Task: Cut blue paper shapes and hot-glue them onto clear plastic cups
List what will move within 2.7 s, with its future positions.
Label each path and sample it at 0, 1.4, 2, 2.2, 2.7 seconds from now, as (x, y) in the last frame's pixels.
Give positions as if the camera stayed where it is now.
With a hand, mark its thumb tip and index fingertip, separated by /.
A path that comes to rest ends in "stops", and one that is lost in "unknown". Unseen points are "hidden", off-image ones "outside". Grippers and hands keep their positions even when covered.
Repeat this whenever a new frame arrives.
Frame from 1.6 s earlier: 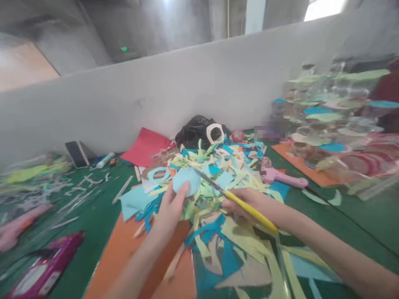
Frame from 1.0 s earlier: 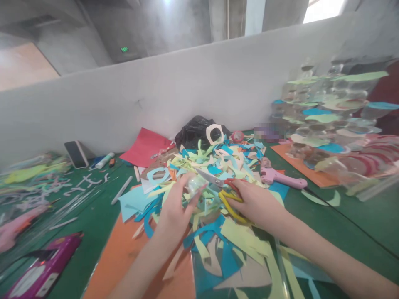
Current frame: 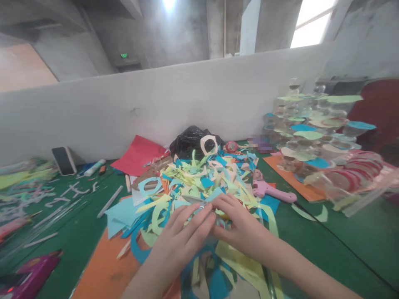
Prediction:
clear plastic cup with blue paper: (208, 213) (214, 246) (214, 240) (215, 244) (222, 250)
left hand: (199, 225)/(214, 216) outside/(197, 259) (168, 248)/(173, 222) (217, 269)/(206, 234) (223, 257)/(216, 241)
right hand: (212, 222)/(210, 221) (216, 255)/(210, 239) (227, 250)/(225, 219) (267, 231)/(258, 218) (284, 198)/(277, 188)

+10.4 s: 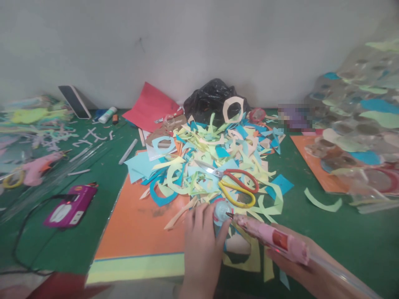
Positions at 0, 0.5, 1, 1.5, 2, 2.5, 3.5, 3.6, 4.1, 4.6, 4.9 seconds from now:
pink hot glue gun: (290, 236) (295, 236) (289, 188) (285, 165) (287, 169) stops
clear plastic cup with blue paper: (222, 213) (223, 211) (221, 213) (221, 213) (221, 213) (221, 213) (221, 213) (221, 213) (219, 223) stops
clear plastic cup with red rim: (257, 116) (257, 116) (257, 116) (257, 116) (257, 116) (257, 116) (260, 106) (259, 108) (231, 209) (226, 211) (226, 209)
left hand: (221, 218)/(222, 209) (222, 223)/(218, 208) (157, 193)/(142, 183) (149, 143)/(144, 140) (182, 121)/(179, 120) (150, 159)/(150, 155) (110, 200)/(112, 193) (124, 202)/(125, 193) (224, 225)/(218, 202) (220, 221)/(216, 201) (218, 220)/(216, 201)

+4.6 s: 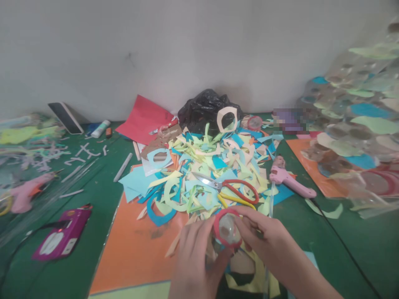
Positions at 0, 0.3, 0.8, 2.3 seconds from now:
right hand: (234, 219)/(224, 215) (233, 221)/(222, 216) (232, 223)/(222, 223) (231, 213)/(224, 228)

